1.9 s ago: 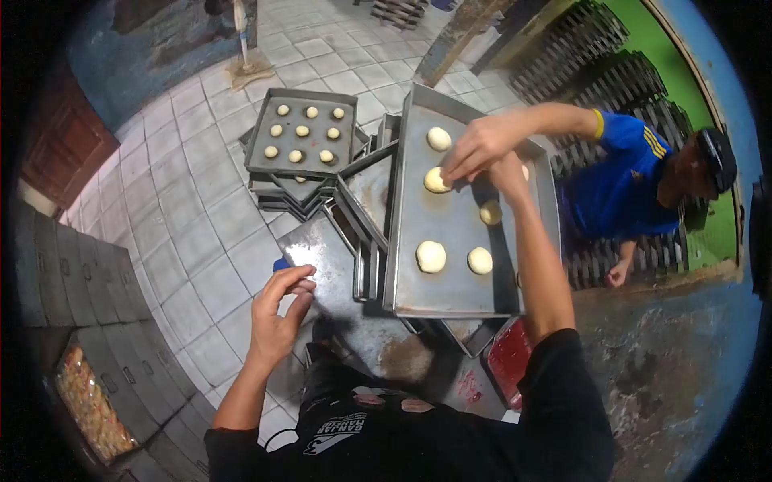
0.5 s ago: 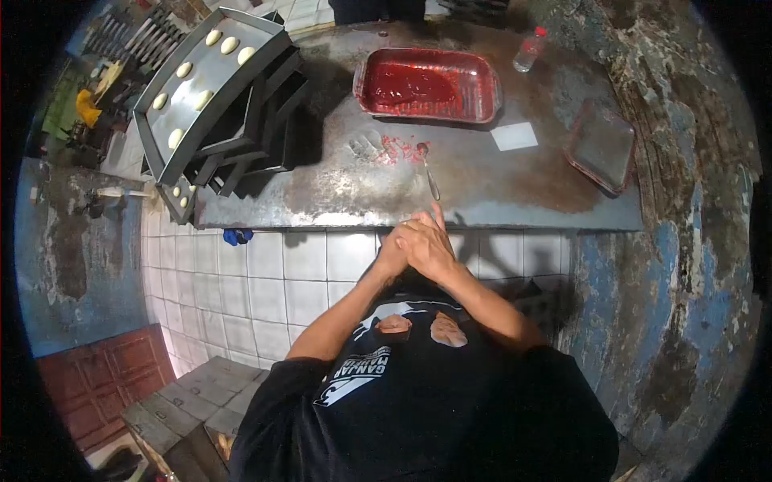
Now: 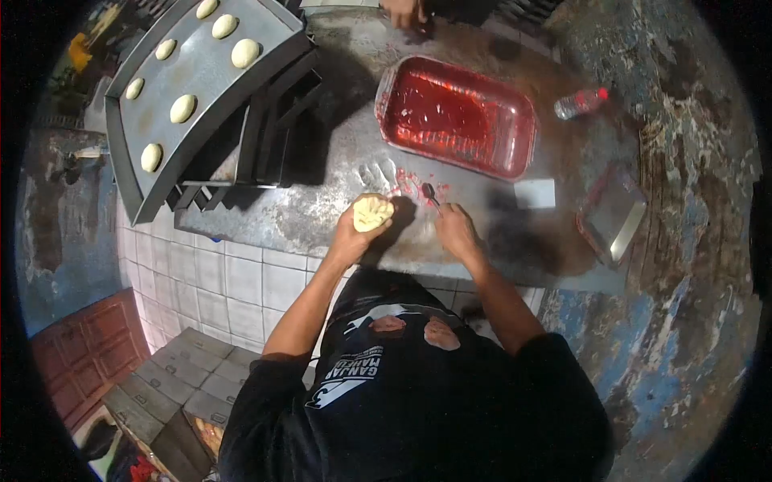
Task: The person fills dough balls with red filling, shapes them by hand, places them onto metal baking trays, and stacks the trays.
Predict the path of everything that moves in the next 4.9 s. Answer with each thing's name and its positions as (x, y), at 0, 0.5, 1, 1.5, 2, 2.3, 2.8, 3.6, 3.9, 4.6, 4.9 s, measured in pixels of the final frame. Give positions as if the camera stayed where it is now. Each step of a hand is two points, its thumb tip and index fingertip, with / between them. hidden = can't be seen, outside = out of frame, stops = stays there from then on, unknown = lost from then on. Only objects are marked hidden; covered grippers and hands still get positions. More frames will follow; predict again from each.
metal spoon: (434, 199) (429, 137) (419, 139) (438, 197) (439, 220) stops
dough ball: (372, 213) (351, 162) (361, 143) (387, 176) (438, 257) (452, 290) (431, 327) (351, 358) (257, 303) (141, 118) (145, 118)
left hand: (390, 225)/(385, 202) (365, 166)/(358, 148) (376, 144)/(364, 129) (399, 191)/(392, 167) (464, 276)/(452, 254) (475, 301)/(476, 287) (454, 340)/(435, 311) (328, 376)/(342, 309) (226, 307)/(253, 268) (130, 264)/(133, 253) (128, 268)/(131, 257)
right hand: (444, 215)/(443, 209) (434, 137)/(435, 134) (426, 137)/(424, 144) (449, 220)/(449, 206) (472, 275)/(476, 248) (478, 305)/(493, 279) (449, 329)/(458, 288) (345, 386)/(356, 363) (252, 311)/(241, 292) (134, 130)/(134, 111) (110, 134)/(121, 114)

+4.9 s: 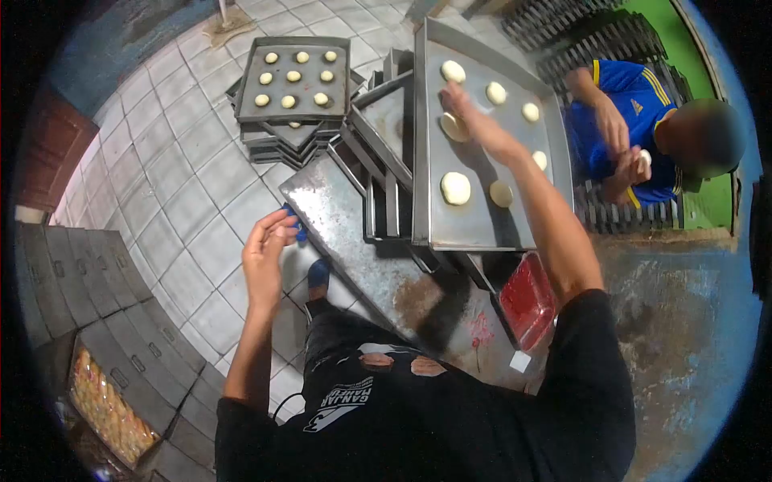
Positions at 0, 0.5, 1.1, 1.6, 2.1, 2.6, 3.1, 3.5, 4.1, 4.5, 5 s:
metal baking tray with nine buns: (492, 142) (492, 142) (492, 142) (489, 156) (494, 149) (331, 61) (270, 32) (288, 64) (295, 84) stops
dough ball: hidden hidden hidden hidden hidden hidden hidden hidden (466, 187) (494, 252) (495, 317)
left hand: (282, 226)/(285, 210) (427, 200)/(380, 166) (454, 207)/(435, 197) (436, 211)/(414, 187) (440, 224)/(434, 207) (217, 148)/(221, 144) (245, 74)/(240, 74) (287, 114)/(280, 118) (297, 73)/(302, 67) (467, 262)/(474, 252) (511, 289)/(520, 278)
right hand: (455, 101)/(452, 85) (555, 303)/(534, 281) (487, 346)/(500, 337) (551, 323)/(550, 296) (539, 192)/(550, 164) (381, 294)/(379, 268) (279, 170)/(283, 153) (283, 166)/(291, 154) (482, 190)/(483, 197) (505, 273)/(519, 261) (504, 337)/(506, 329)

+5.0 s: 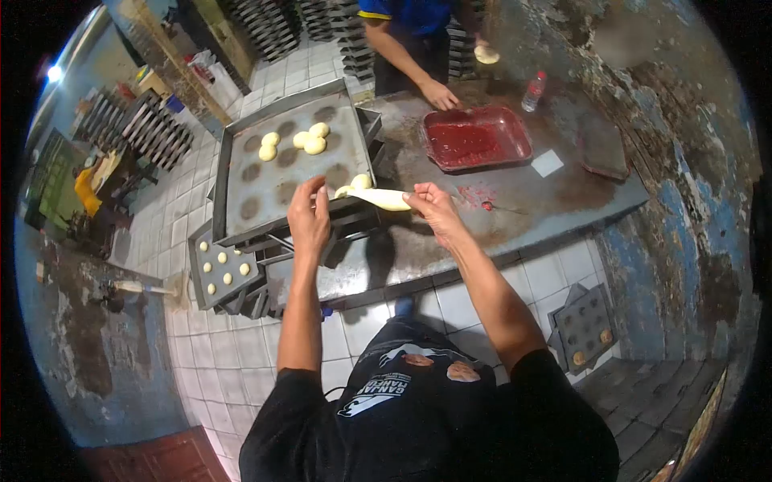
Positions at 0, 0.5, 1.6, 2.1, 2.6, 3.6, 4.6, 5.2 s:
metal spoon: (503, 208) (503, 208) (503, 208) (503, 208) (503, 208) (466, 165) hidden (507, 188)
dough ball: (385, 199) (354, 182) (461, 144) (539, 176) (528, 227) (435, 174) (516, 189) (556, 207)
left hand: (323, 190)/(323, 178) (316, 180)/(319, 175) (449, 136)/(458, 143) (531, 154)/(534, 170) (531, 230)/(526, 225) (448, 173)/(437, 166) (530, 193)/(512, 177) (569, 200)/(553, 185)
right hand: (409, 196)/(413, 189) (355, 178)/(351, 159) (460, 150)/(460, 133) (538, 172)/(532, 166) (540, 209)/(537, 205) (471, 154)/(470, 154) (525, 181)/(516, 167) (566, 196)/(554, 187)

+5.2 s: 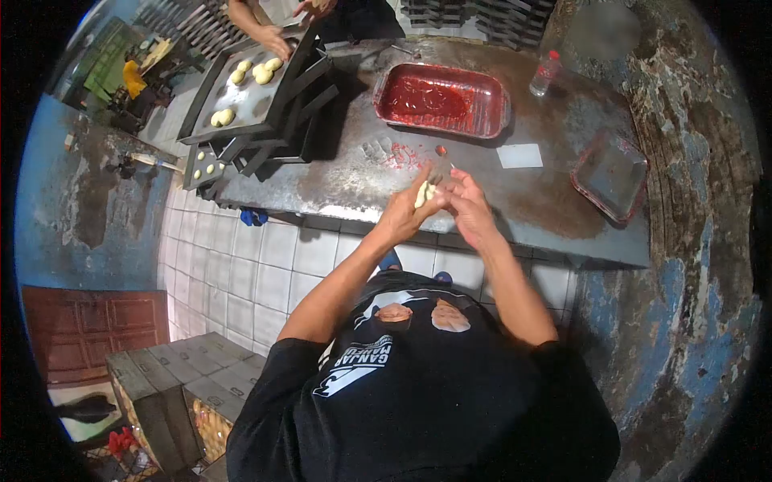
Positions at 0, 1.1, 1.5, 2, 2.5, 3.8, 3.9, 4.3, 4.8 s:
metal spoon: (448, 160) (448, 160) (448, 160) (448, 160) hidden (435, 149) (419, 126) (412, 112) (390, 106)
dough ball: (425, 194) (243, 167) (253, 107) stops
dough ball: (227, 116) (227, 116) (227, 116) (227, 116) (213, 90) (359, 137) (354, 131) (350, 114) (381, 95)
left hand: (435, 191)/(432, 167) (229, 151)/(243, 135) (195, 172)/(198, 162) (171, 152)/(168, 141) (196, 105)/(200, 94) (374, 146)/(360, 119) (367, 137)/(360, 119) (360, 114)/(353, 106) (386, 95)/(377, 86)
right hand: (442, 186)/(446, 172) (235, 151)/(239, 159) (250, 114)/(254, 100) (220, 90)/(229, 96) (208, 94)/(215, 87) (442, 160)/(442, 161) (428, 135)/(427, 135) (412, 113)/(412, 114) (393, 114)/(392, 110)

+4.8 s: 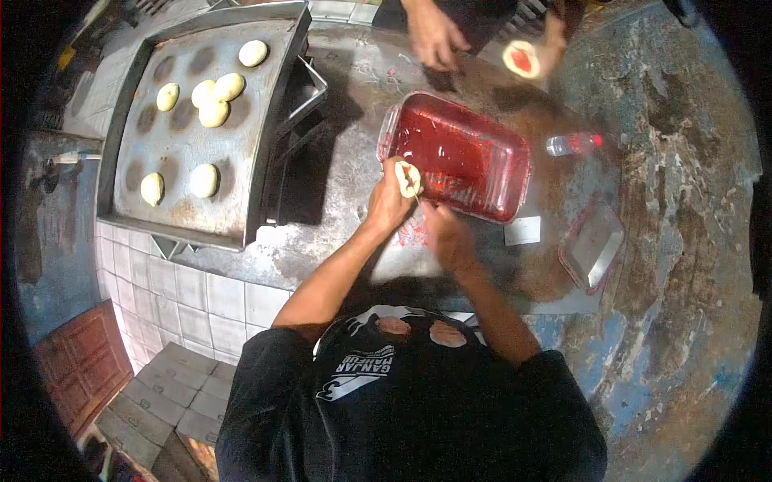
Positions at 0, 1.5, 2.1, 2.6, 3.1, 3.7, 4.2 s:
metal spoon: (419, 199) hidden (411, 342) stops
dough ball: (408, 178) (384, 384) (269, 376) (114, 178) (129, 172) stops
dough ball: (152, 187) (152, 187) (152, 187) (152, 187) (152, 187) (190, 247) (369, 338)
left hand: (417, 184)/(403, 164) (411, 388)/(408, 363) (233, 401)/(254, 345) (111, 290)/(109, 267) (121, 305)/(120, 293) (143, 279)/(155, 265) (344, 357)/(360, 346)
right hand: (426, 222)/(423, 210) (435, 382)/(450, 364) (264, 393)/(265, 360) (108, 193)/(105, 165) (93, 185)/(109, 157) (139, 310)/(134, 292) (368, 387)/(366, 371)

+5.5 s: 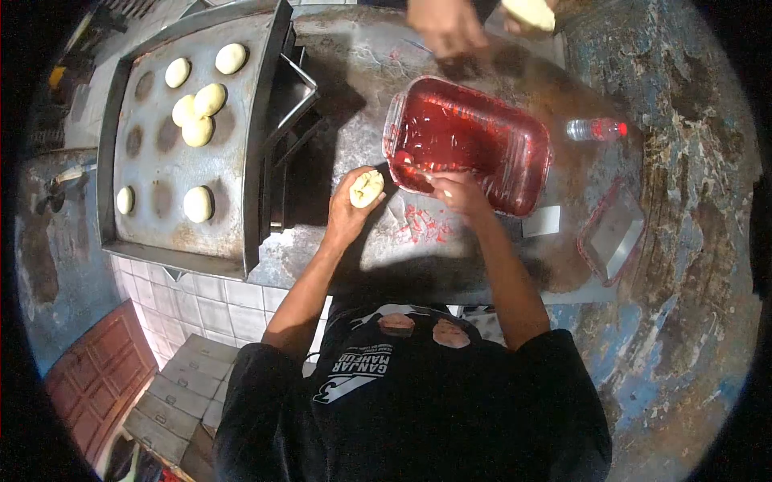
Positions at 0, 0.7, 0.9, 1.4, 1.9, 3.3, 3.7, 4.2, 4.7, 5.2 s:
metal spoon: (420, 171) (445, 244) (445, 244) (445, 244) (445, 244) (445, 244) (445, 244) (445, 244) (445, 244) (441, 239)
dough ball: (365, 188) (416, 239) (428, 284) (429, 324) (358, 333) (157, 199) stops
dough ball: (210, 99) (210, 99) (210, 99) (210, 99) (210, 99) (210, 99) (204, 105) (266, 360) (390, 370) (370, 318)
left hand: (382, 196)/(372, 172) (429, 286)/(428, 254) (445, 323)/(441, 300) (464, 390)/(464, 365) (391, 409)/(377, 375) (116, 302)/(103, 279) (120, 298)/(116, 283) (256, 352)/(275, 345) (382, 364)/(382, 348) (387, 335)/(378, 303)
right hand: (434, 187)/(429, 181) (455, 286)/(462, 271) (447, 342)/(443, 329) (466, 381)/(467, 366) (392, 403)/(390, 392) (110, 212)/(125, 188) (205, 98)/(223, 69) (284, 369)/(284, 357) (392, 390)/(394, 382) (447, 252)/(451, 244)

